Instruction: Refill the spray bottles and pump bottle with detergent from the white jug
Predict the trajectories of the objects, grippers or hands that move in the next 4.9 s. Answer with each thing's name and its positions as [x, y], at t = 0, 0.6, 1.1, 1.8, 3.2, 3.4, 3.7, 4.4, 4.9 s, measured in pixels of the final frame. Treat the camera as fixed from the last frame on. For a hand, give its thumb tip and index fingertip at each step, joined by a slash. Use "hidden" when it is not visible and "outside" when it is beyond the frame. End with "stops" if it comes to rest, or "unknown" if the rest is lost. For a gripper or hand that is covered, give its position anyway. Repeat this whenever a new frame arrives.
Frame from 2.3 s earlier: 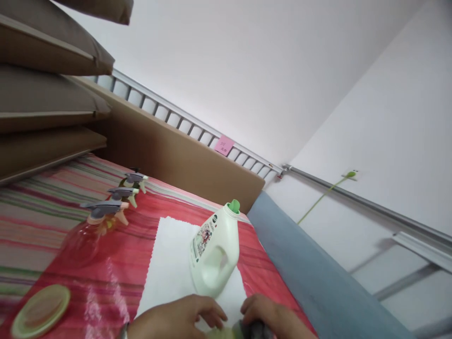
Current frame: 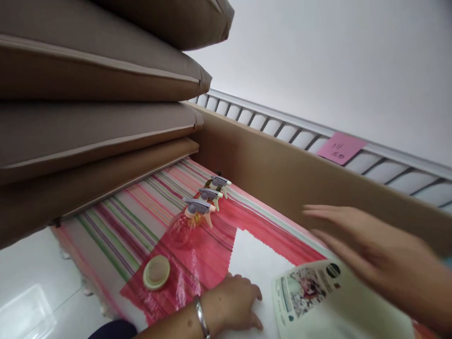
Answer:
clear pink spray bottle body: [181, 229] [192, 237] [258, 330] [259, 331] hidden [262, 337] [265, 335] [263, 338] outside
grey and peach trigger spray head: [200, 207] [207, 211] [314, 309] [296, 305] [285, 333] outside outside [303, 338] [281, 275]
left hand: [267, 338]/[263, 300] outside/[271, 306] [290, 327]/[279, 329] outside/[279, 321] unknown

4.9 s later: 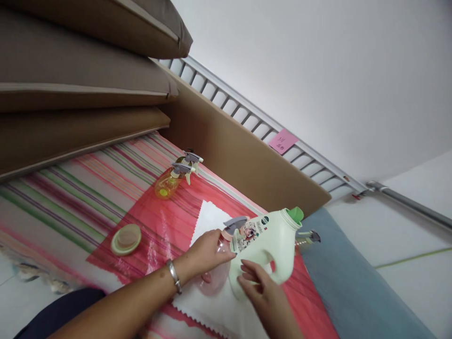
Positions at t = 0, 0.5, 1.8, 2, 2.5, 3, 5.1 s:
clear pink spray bottle body: [215, 270] [226, 274] [229, 270] [226, 254] [218, 258] [223, 256] [227, 254]
grey and peach trigger spray head: [234, 227] [228, 216] [186, 174] [214, 212] [220, 234] [219, 230] [234, 263]
left hand: [234, 256]/[229, 244] [241, 242]/[242, 238] [196, 188]/[195, 191] [219, 220]/[223, 222] [224, 243]/[225, 236] [228, 238]/[227, 231] [243, 279]/[246, 257]
right hand: [240, 272]/[241, 263] [250, 269]/[223, 258] [225, 272]/[244, 252] [219, 257]/[242, 242] [212, 264]/[232, 241] [232, 267]/[240, 251] unknown

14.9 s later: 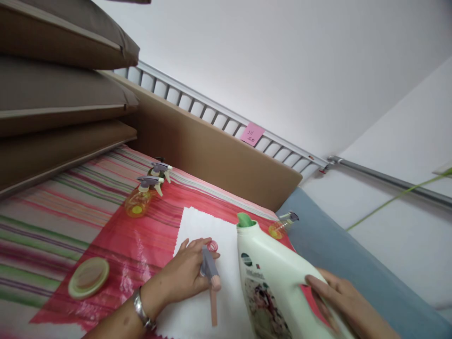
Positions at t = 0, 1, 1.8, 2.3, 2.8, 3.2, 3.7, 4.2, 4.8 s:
white detergent jug with green spout: [282, 284] [234, 218] [232, 214] stops
grey and peach trigger spray head: [210, 266] [209, 267] [207, 265] [283, 268] [276, 228] [225, 232] [221, 238] [229, 238] [225, 241]
left hand: [217, 280]/[219, 269] [220, 280]/[220, 264] [215, 279]/[219, 262] [195, 265]/[220, 254] [196, 266]/[207, 226] [196, 268]/[205, 225] [198, 270]/[206, 227] stops
right hand: [302, 268]/[311, 292] [246, 228]/[247, 230] [207, 277]/[208, 251] [281, 269]/[277, 253] [278, 237]/[277, 218] [227, 237]/[223, 226] [225, 243]/[221, 233] [231, 238]/[231, 232] [226, 243]/[223, 234]

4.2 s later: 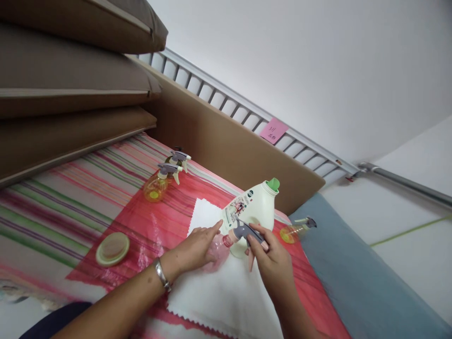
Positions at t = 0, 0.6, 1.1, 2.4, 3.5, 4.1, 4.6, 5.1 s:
grey and peach trigger spray head: [247, 234] [241, 237] [239, 238] stops
left hand: [212, 259]/[223, 221] [211, 257]/[222, 222] [213, 257]/[223, 224] [233, 251]/[232, 236] [232, 249]/[233, 236] [232, 250]/[230, 238] [231, 251]/[230, 240] [228, 251]/[229, 239]
right hand: [250, 234]/[248, 228] [243, 238]/[240, 229] [242, 241]/[238, 231] [238, 243]/[234, 234] stops

